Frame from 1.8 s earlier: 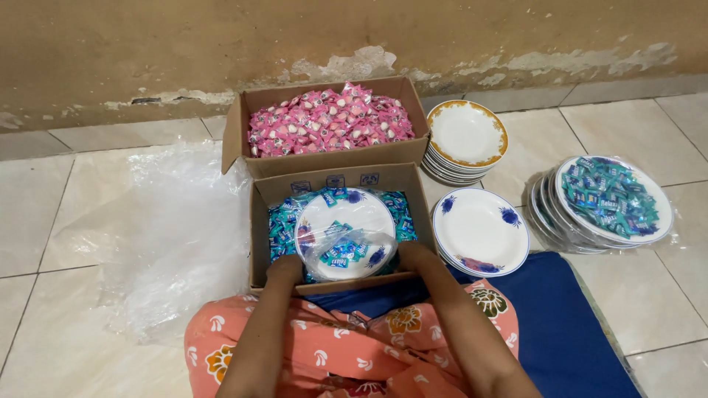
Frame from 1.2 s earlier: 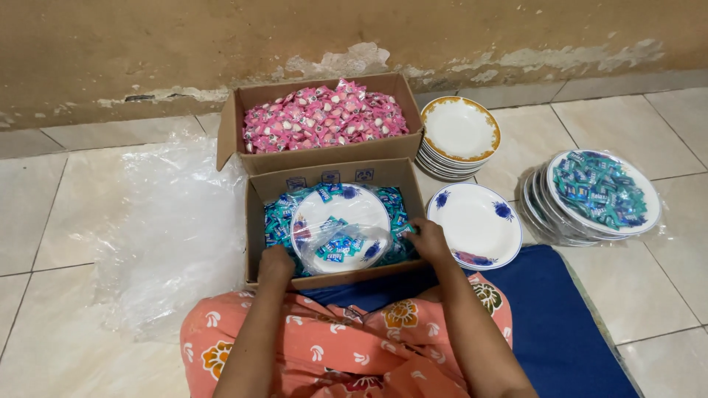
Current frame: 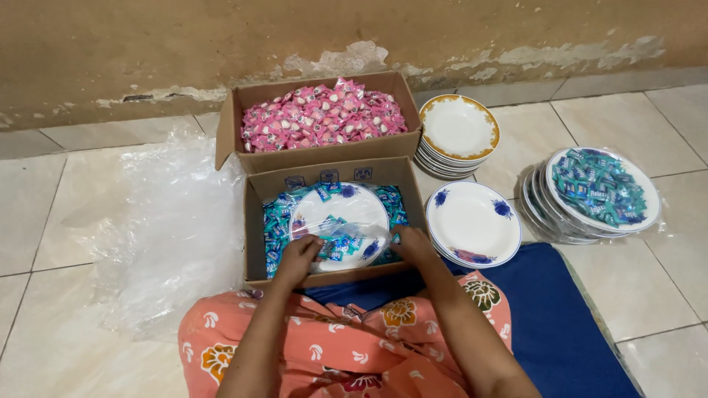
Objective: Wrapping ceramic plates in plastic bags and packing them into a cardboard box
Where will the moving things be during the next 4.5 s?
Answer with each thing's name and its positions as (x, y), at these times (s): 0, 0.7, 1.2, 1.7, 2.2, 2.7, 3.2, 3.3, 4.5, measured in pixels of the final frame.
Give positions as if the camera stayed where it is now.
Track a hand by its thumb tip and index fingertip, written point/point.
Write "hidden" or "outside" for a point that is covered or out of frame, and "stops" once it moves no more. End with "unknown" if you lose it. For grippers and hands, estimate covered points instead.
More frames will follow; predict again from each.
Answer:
handful of teal wrapped candies: (394, 238) (375, 244) hidden hidden hidden hidden hidden hidden hidden
left hand: (319, 243)/(324, 244) (323, 247)/(329, 238) (287, 237)/(288, 235) (300, 279)/(301, 268) (276, 251)/(284, 251) (290, 241)/(289, 234) (297, 239)/(295, 235) (305, 238)/(304, 236) (303, 276)/(302, 272)
right hand: (390, 244)/(390, 236) (369, 250)/(367, 240) (380, 228)/(374, 221) (389, 261)/(393, 254) (398, 241)/(398, 233) (392, 259)/(395, 260) (400, 241)/(387, 238) (400, 239)/(390, 236) (390, 262)/(389, 254)

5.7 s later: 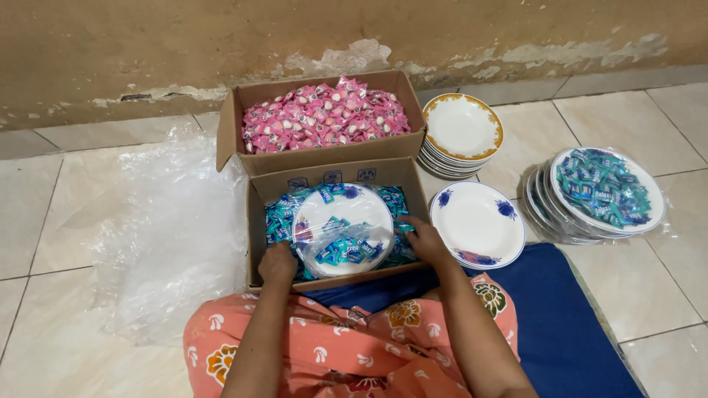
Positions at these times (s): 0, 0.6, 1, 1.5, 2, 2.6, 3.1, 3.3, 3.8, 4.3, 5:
handful of teal wrapped candies: (404, 229) (386, 236) hidden hidden hidden hidden hidden hidden hidden hidden hidden
handful of teal wrapped candies: hidden hidden hidden hidden hidden hidden hidden (408, 229) (418, 219) (379, 240) hidden
handful of teal wrapped candies: hidden hidden hidden hidden hidden hidden hidden hidden (291, 230) (341, 252) hidden
left hand: (286, 253)/(290, 246) (345, 258)/(342, 249) (333, 247)/(339, 236) (318, 247)/(322, 234) (319, 246)/(322, 233) (298, 268)/(294, 262) (286, 259)/(286, 263) (285, 259)/(287, 261) (289, 234)/(289, 225) (340, 259)/(349, 252) (308, 225)/(314, 221)
right hand: (405, 231)/(396, 218) (383, 241)/(383, 232) (368, 254)/(358, 240) (337, 257)/(334, 241) (345, 260)/(340, 240) (397, 262)/(393, 254) (404, 242)/(400, 242) (408, 230)/(409, 231) (410, 222)/(411, 207) (377, 245)/(369, 230) (393, 218)/(386, 211)

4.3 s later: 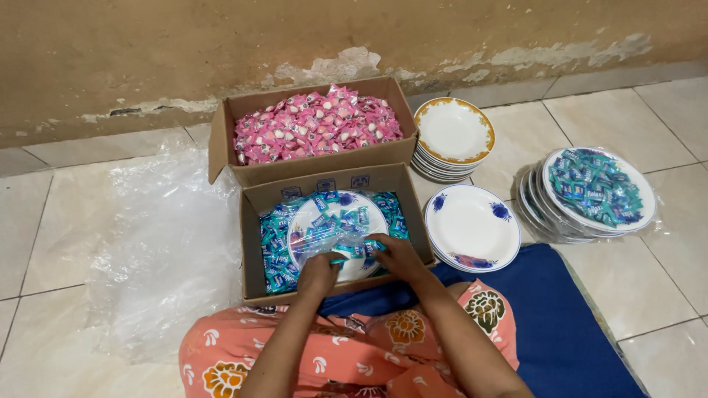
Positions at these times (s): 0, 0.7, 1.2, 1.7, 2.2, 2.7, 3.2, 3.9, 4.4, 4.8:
handful of teal wrapped candies: hidden hidden hidden (397, 232) (404, 230) (400, 227) (362, 243) hidden hidden hidden
left hand: (336, 266)/(345, 259) (303, 234)/(309, 229) (303, 263)/(299, 272) (285, 272)/(284, 273) (280, 272)/(280, 272) (286, 246)/(282, 236) (338, 248)/(348, 233) (299, 275)/(294, 268) (282, 265)/(284, 267) (285, 273)/(284, 278)
right hand: (373, 251)/(364, 236) (388, 224)/(380, 217) (397, 264)/(397, 260) (402, 238)/(399, 216) (408, 236)/(411, 201) (404, 228)/(394, 220) (367, 245)/(363, 250) (385, 270)/(389, 219) (403, 239)/(398, 237) (403, 234)/(397, 228)

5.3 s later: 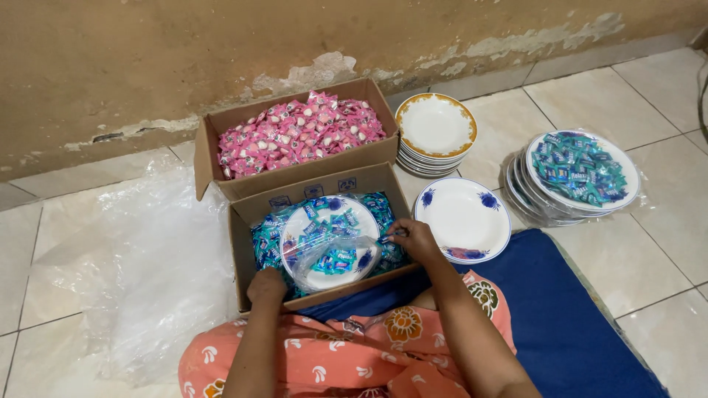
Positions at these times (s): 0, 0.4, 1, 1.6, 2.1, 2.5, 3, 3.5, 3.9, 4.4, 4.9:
handful of teal wrapped candies: (392, 234) (386, 233) (350, 252) hidden hidden hidden hidden hidden hidden hidden hidden
handful of teal wrapped candies: hidden hidden hidden hidden hidden hidden (280, 261) (332, 263) hidden hidden hidden
left hand: (273, 280)/(275, 283) (270, 277)/(271, 276) (325, 270)/(319, 271) (287, 248)/(267, 234) (284, 292)/(286, 291) (275, 282)/(277, 273) (286, 263)/(279, 259) (331, 273)/(331, 258) (285, 255)/(287, 247) (294, 292)/(287, 291) (270, 278)/(277, 275)
right hand: (387, 239)/(386, 232) (386, 236)/(386, 230) (357, 249)/(351, 244) (384, 252)/(384, 240) (388, 259)/(386, 252) (384, 248)/(380, 243) (385, 253)/(387, 242) (363, 254)/(368, 243) (337, 257)/(335, 244) (384, 268)/(386, 263) (392, 250)/(378, 226)

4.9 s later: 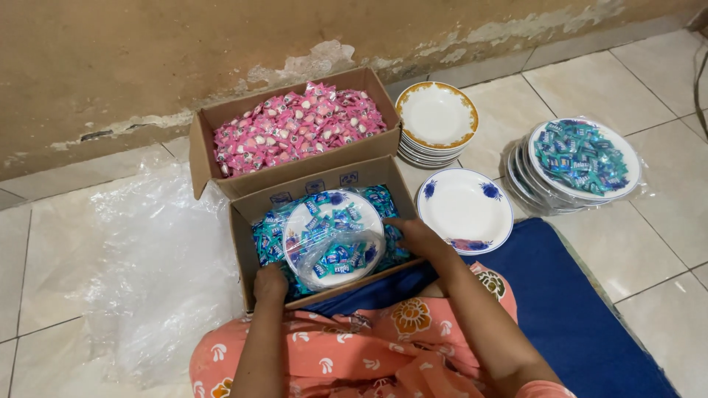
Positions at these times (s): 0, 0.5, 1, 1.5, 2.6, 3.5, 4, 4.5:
handful of teal wrapped candies: hidden (398, 229) (383, 235) hidden hidden hidden hidden hidden
handful of teal wrapped candies: hidden (281, 257) (323, 255) hidden hidden hidden hidden hidden
left hand: (275, 275)/(281, 271) (283, 261)/(281, 253) (330, 259)/(327, 245) (348, 271)/(342, 278) (349, 271)/(344, 257) (354, 267)/(338, 250) (288, 247)/(279, 238) (289, 283)/(288, 286)
right hand: (398, 244)/(383, 221) (399, 235)/(393, 222) (379, 247)/(376, 231) (354, 274)/(351, 277) (352, 260)/(350, 258) (354, 266)/(347, 252) (395, 230)/(392, 219) (393, 254)/(395, 257)

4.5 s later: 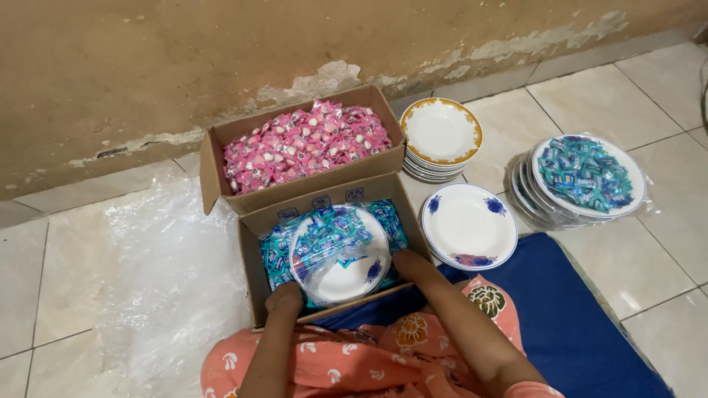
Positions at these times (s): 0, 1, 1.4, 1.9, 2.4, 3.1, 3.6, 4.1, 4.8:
handful of teal wrapped candies: hidden (297, 265) (345, 268) hidden hidden hidden hidden hidden hidden
handful of teal wrapped candies: hidden hidden hidden hidden hidden hidden (288, 265) (342, 272) hidden
left hand: (294, 295)/(293, 298) (304, 268)/(300, 252) (346, 276)/(344, 257) (304, 307)/(300, 298) (292, 294)/(292, 293) (283, 273)/(278, 274) (293, 263)/(291, 251) (339, 280)/(346, 258) (312, 305)/(299, 287)
right hand: (397, 266)/(399, 269) (376, 258)/(369, 250) (392, 241)/(385, 235) (389, 266)/(389, 262) (391, 282)/(395, 275) (398, 256)/(397, 255) (394, 265)/(394, 263) (398, 248)/(394, 243) (389, 275)/(390, 265)

